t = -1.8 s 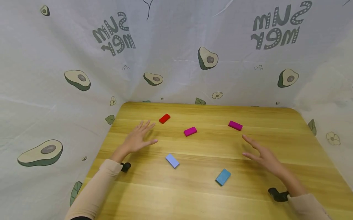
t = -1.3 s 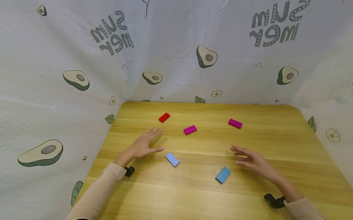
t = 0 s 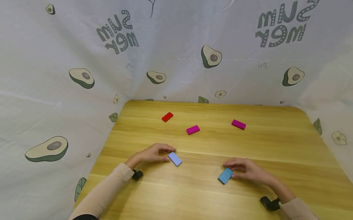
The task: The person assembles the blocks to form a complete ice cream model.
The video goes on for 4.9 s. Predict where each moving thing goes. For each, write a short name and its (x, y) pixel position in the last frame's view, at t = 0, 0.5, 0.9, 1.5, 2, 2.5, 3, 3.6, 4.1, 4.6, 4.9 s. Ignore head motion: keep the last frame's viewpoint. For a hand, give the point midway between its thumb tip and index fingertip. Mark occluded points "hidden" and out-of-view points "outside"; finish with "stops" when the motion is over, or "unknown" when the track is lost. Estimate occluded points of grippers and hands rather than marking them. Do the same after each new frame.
lavender block: (175, 159) (176, 159) (176, 159) (178, 156) (179, 154) (182, 151) (185, 149) (190, 148) (194, 148) stops
teal blue block: (226, 175) (226, 176) (225, 176) (223, 174) (222, 172) (219, 167) (214, 163) (211, 160) (210, 159) stops
left hand: (179, 157) (179, 157) (180, 156) (180, 155) (182, 154) (185, 152) (188, 150) (194, 149) (197, 149) stops
right hand: (236, 172) (236, 173) (236, 175) (234, 174) (233, 173) (230, 171) (226, 169) (222, 167) (220, 166) stops

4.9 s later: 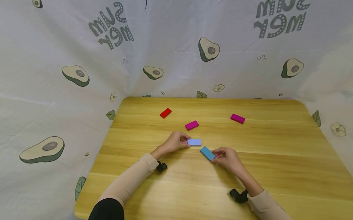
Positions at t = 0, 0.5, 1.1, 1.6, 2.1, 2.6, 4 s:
teal blue block: (208, 153) (206, 153) (204, 153) (202, 152) stops
right hand: (219, 158) (218, 158) (215, 158) (213, 158) stops

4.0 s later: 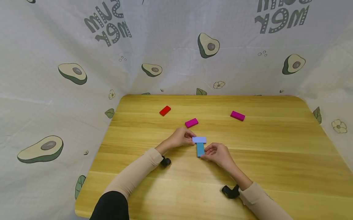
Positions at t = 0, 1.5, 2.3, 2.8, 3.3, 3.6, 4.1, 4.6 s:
magenta block: (191, 123) (191, 123) (192, 123) (192, 123) (192, 124) (193, 126) (194, 127) (195, 130)
left hand: (202, 141) (194, 122) (196, 124) (196, 125) (196, 126) (197, 127) (197, 129) (198, 131)
right hand: (210, 155) (211, 144) stops

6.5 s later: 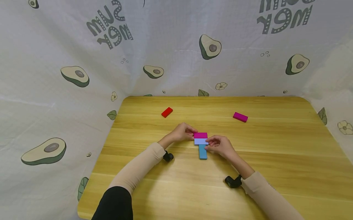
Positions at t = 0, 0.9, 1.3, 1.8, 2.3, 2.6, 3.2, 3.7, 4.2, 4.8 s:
left hand: (203, 136) (203, 136) (202, 135) (201, 134) (199, 130) (196, 124) (182, 110) (174, 110) (172, 113) (172, 114)
right hand: (213, 146) (213, 145) (213, 142) (213, 138) stops

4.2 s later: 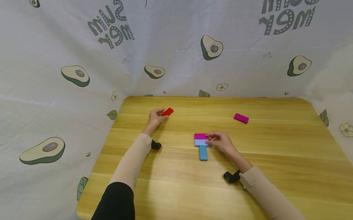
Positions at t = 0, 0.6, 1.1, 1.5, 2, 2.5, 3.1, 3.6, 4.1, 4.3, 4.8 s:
red block: (168, 112) (168, 112) (169, 113) (172, 115) (175, 116) (179, 117) (183, 119) (188, 121) (191, 123) (191, 124) (194, 126)
left hand: (173, 113) (173, 114) (174, 115) (177, 117) (180, 118) (183, 118) (188, 120) (192, 123) (195, 125) (196, 125) (199, 127)

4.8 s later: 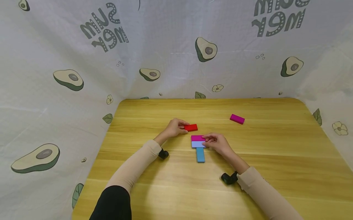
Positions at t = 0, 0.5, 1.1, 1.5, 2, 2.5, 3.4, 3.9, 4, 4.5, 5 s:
red block: (191, 128) (193, 130) (195, 132) stops
left hand: (195, 129) (198, 131) (198, 133) (199, 133) (200, 133) (200, 133) (199, 132) (199, 133) (199, 134) stops

